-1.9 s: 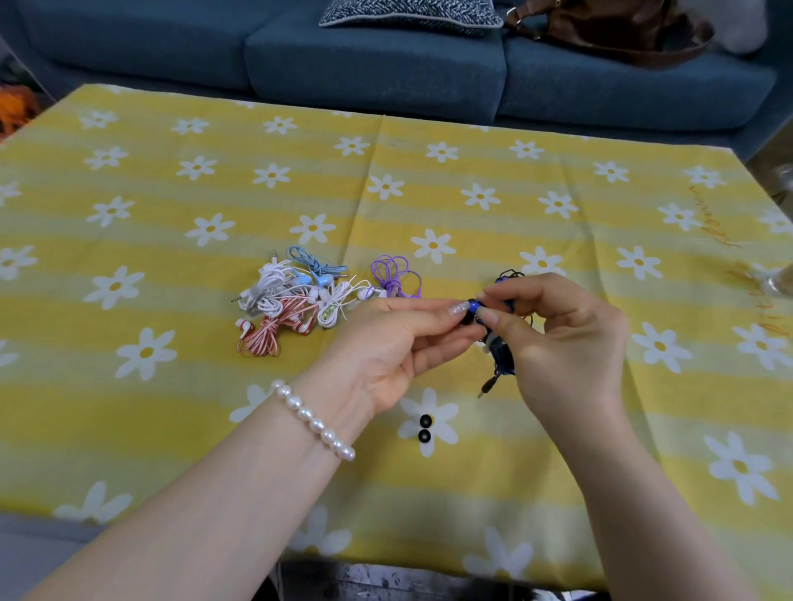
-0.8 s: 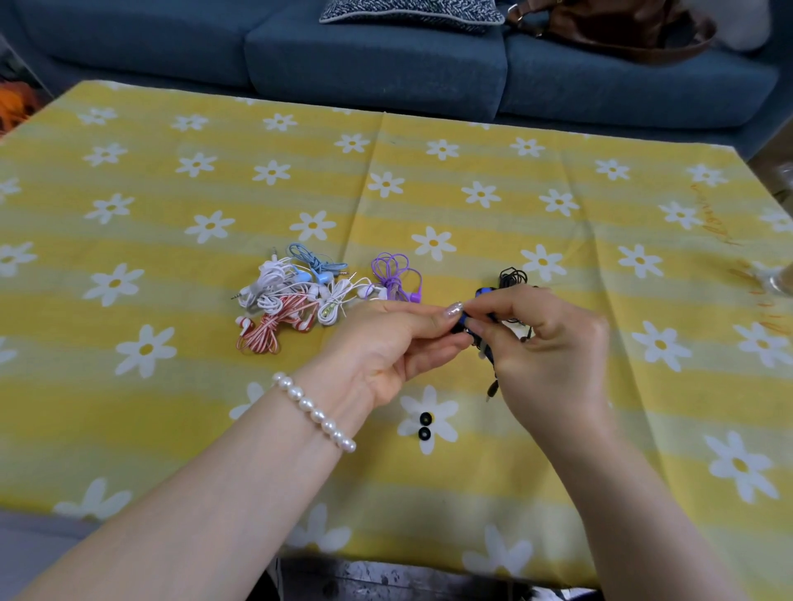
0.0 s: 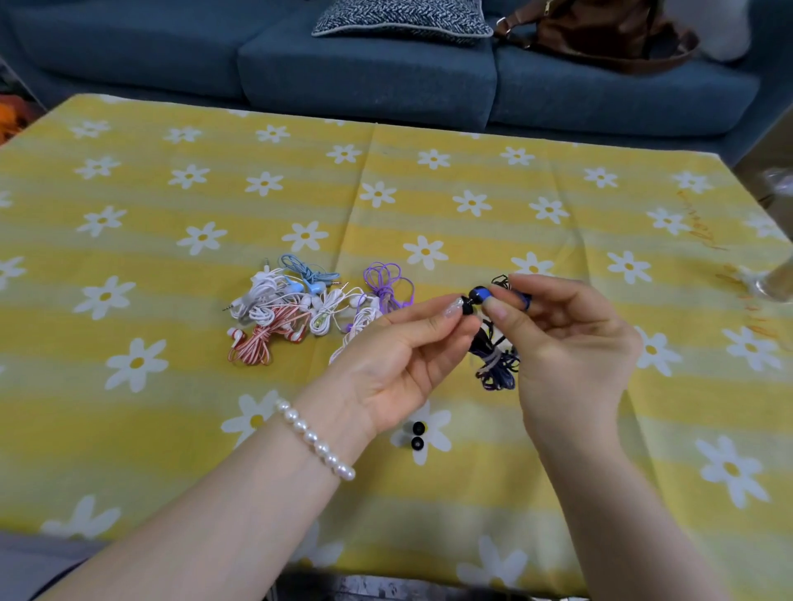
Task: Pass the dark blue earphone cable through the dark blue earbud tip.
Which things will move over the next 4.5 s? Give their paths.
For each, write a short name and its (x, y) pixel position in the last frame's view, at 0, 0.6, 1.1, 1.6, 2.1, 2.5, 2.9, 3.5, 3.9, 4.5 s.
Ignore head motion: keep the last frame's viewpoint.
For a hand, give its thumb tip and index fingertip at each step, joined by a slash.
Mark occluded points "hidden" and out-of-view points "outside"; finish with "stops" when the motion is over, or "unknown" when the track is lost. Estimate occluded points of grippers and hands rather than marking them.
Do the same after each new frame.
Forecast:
dark blue earphones: (496, 357) (477, 355) (508, 362) (481, 367) (477, 365) (481, 364) (485, 374) (484, 373) (489, 373) (490, 369)
left hand: (465, 319)/(477, 306) (461, 313)/(471, 311) (461, 312)/(474, 303) (465, 305)/(479, 301) (465, 310)/(473, 299) (471, 315)/(482, 301) (474, 308)/(485, 300) (464, 307)/(478, 314) (470, 299)/(483, 307) (470, 309)/(484, 306)
right hand: (483, 301)/(509, 280) (464, 312)/(486, 289) (485, 308)/(475, 304) (482, 303)/(472, 299) (481, 300)/(479, 300) (480, 305)/(473, 303) (488, 303)/(478, 304) (476, 306)/(469, 305) (487, 300)/(478, 298) (481, 305)/(476, 302)

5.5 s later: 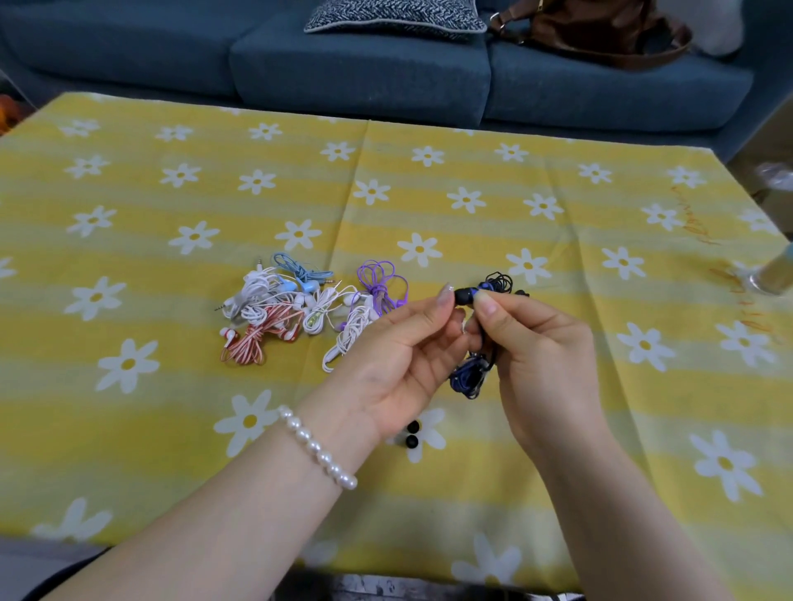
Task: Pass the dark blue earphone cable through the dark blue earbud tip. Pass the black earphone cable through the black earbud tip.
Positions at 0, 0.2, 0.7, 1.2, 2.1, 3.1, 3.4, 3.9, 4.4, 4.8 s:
dark blue earphones: (471, 371) (471, 375) (475, 372) (469, 381) (478, 377) (387, 338) (378, 339) (359, 336) (336, 333) (336, 333)
black earphones: (498, 283) (498, 283) (498, 283) (498, 283) (498, 283) (498, 283) (498, 283) (503, 317) (484, 316) (493, 350)
dark earbud tip: (462, 296) (459, 301) (458, 302) (457, 302) (450, 308) (415, 338) (405, 347) stops
left hand: (459, 295)/(466, 309) (456, 298)/(466, 312) (454, 296)/(472, 313) (450, 300)/(469, 321) (447, 299)/(468, 322) (383, 305)/(397, 296) (380, 311)/(389, 302) (409, 332)/(412, 329) (400, 422)/(421, 420) (416, 432)/(421, 429)
right hand: (470, 299)/(459, 303) (466, 302)/(453, 305) (468, 300)/(458, 303) (466, 306)/(451, 308) (460, 307)/(451, 315) (513, 312)/(503, 305) (496, 324)/(506, 307) (532, 314)/(520, 296) (507, 338)/(495, 298) (503, 301)/(501, 309)

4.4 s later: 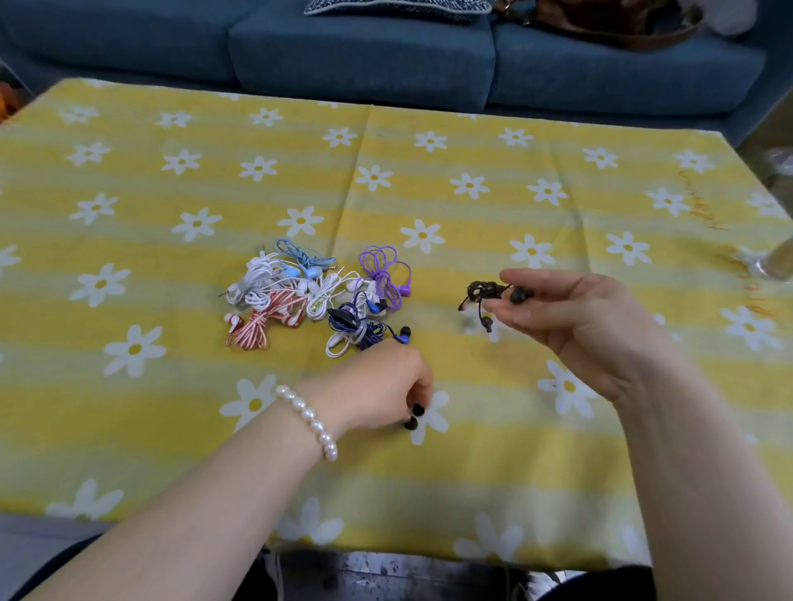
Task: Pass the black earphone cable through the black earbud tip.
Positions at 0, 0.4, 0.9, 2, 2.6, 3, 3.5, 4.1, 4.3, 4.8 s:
black earphones: (488, 295) (499, 329) (520, 337) (508, 357) hidden hidden (481, 336) (463, 342) (457, 342) (460, 353)
black earbud tip: (418, 410) (424, 417) (461, 328) (462, 298) (471, 294) (479, 291) (480, 297) (469, 298) (465, 299) (459, 306)
left hand: (403, 406)/(424, 404) (419, 416)/(424, 412) (458, 347)/(460, 325) (461, 303)/(464, 295) (466, 304)/(474, 293) (475, 302)/(481, 289) (477, 301)/(480, 291) (470, 295)/(472, 291) (465, 296)/(468, 291) (458, 306)/(464, 295)
right hand: (510, 321)/(498, 282) (506, 285)/(504, 293) (512, 279)/(541, 263) (492, 280)/(475, 240) (496, 284)/(484, 289) (507, 272)/(485, 285) (501, 276)/(482, 292) (479, 276)/(470, 293) (472, 277)/(466, 293) (465, 287)/(459, 306)

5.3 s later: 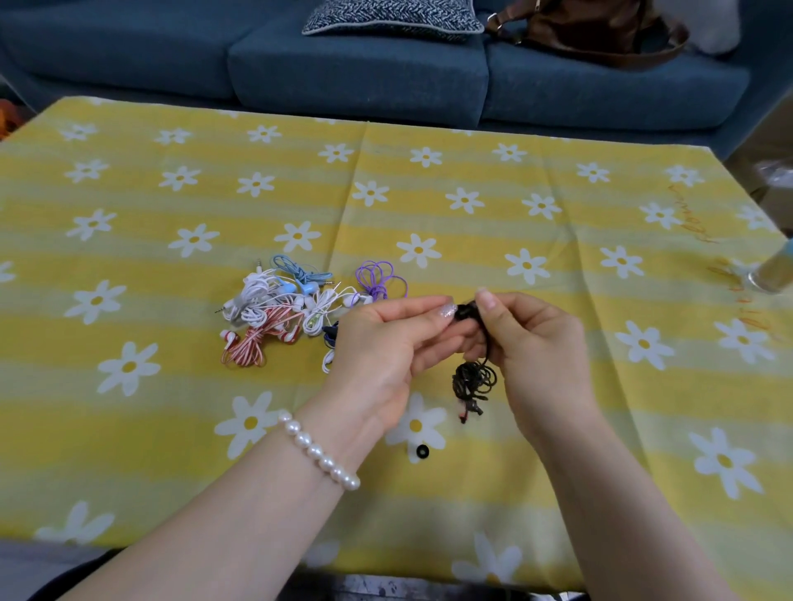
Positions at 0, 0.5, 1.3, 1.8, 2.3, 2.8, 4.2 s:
black earbud tip: (461, 312) (463, 311) (455, 313) (466, 303) (465, 303) (468, 307) (473, 301)
left hand: (456, 309)/(457, 298) (460, 314)/(459, 303) (451, 315)/(466, 293) (461, 311)/(476, 304) (465, 309)/(480, 308) (463, 309)/(483, 321) (471, 304)/(479, 289)
right hand: (477, 292)/(461, 312) (473, 291)/(463, 306) (468, 297)/(459, 310) (491, 287)/(472, 309) (492, 288)/(477, 307) (490, 291)/(471, 307) (489, 283)/(475, 313)

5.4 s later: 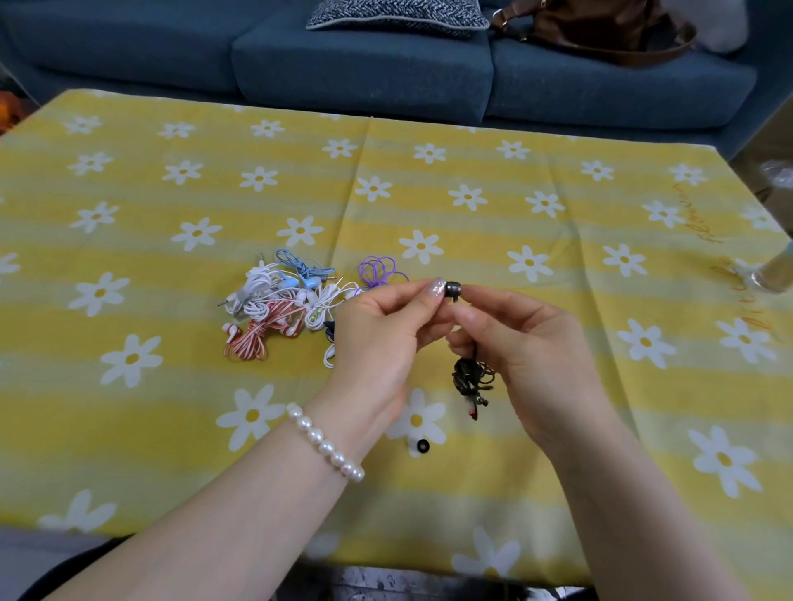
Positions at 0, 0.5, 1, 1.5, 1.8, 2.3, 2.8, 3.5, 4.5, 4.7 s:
black earphones: (472, 375) (520, 338) (487, 331) (489, 311) (489, 312) (473, 332) (475, 360) (511, 340) (492, 367) (478, 360)
black earbud tip: (447, 289) (538, 259) (535, 297) (555, 300) (558, 299) (524, 344) (500, 385) (496, 381) (456, 376) (445, 374)
black earbud tip: (423, 445) (423, 445) (423, 445) (423, 445) (423, 445) (423, 445) (423, 445) (428, 446) (457, 307) (458, 306)
left hand: (443, 286)/(454, 284) (497, 311)/(522, 368) (509, 383)/(501, 348) (478, 337)/(480, 333) (461, 322)/(467, 323) (437, 312)/(469, 287) (457, 323)/(468, 304) (431, 454)/(440, 428) (453, 321)/(462, 304) (455, 321)/(464, 309)
right hand: (454, 310)/(451, 296) (528, 290)/(536, 262) (514, 307)/(533, 287) (524, 306)/(550, 287) (527, 307)/(557, 285) (501, 313)/(503, 308) (457, 326)/(457, 306) (528, 286)/(527, 280) (506, 314)/(496, 296) (494, 320)/(490, 301)

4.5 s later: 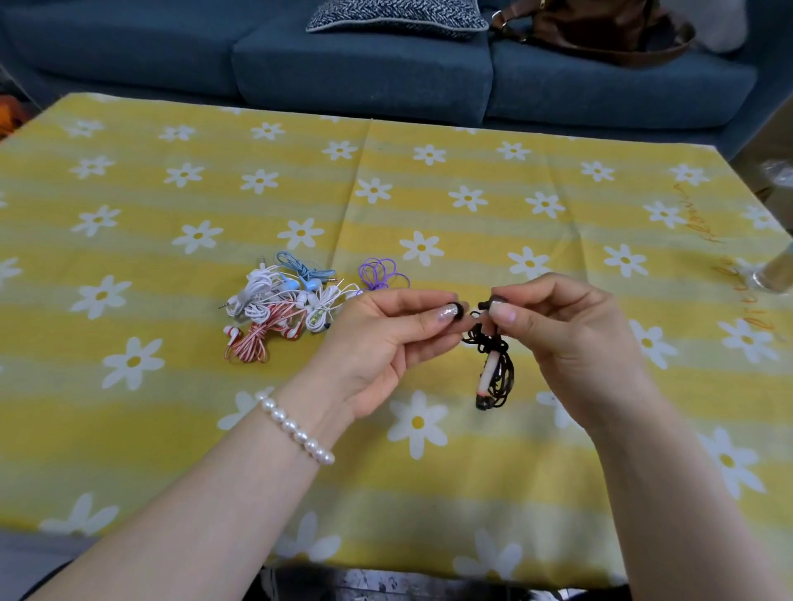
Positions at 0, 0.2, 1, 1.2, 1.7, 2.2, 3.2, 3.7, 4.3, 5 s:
black earphones: (493, 369) (479, 362) (460, 363) (468, 362) (464, 364) (461, 362) (466, 390) (478, 399) (457, 385) (429, 323)
black earbud tip: (457, 378) (446, 377) (439, 403) (444, 400) (456, 393) (459, 391) hidden hidden hidden hidden
black earbud tip: (457, 310) (459, 308) (464, 302) (464, 302) (465, 300) (466, 301) (460, 316) (470, 321) (465, 307) (394, 264)
left hand: (454, 323)/(463, 306) (455, 323)/(465, 311) (456, 316)/(464, 295) (457, 314)/(466, 293) (455, 311)/(468, 289) (460, 311)/(471, 291) (456, 315)/(474, 312) (471, 324)/(486, 324) (462, 308)/(477, 309) (405, 272)/(422, 255)
right hand: (506, 316)/(496, 298) (495, 322)/(490, 303) (469, 312)/(481, 299) (465, 312)/(479, 299) (469, 308)/(471, 302) (479, 303)/(477, 306) (461, 315)/(467, 307) (472, 322)/(475, 316) (465, 310)/(459, 296) (379, 345)/(378, 295)

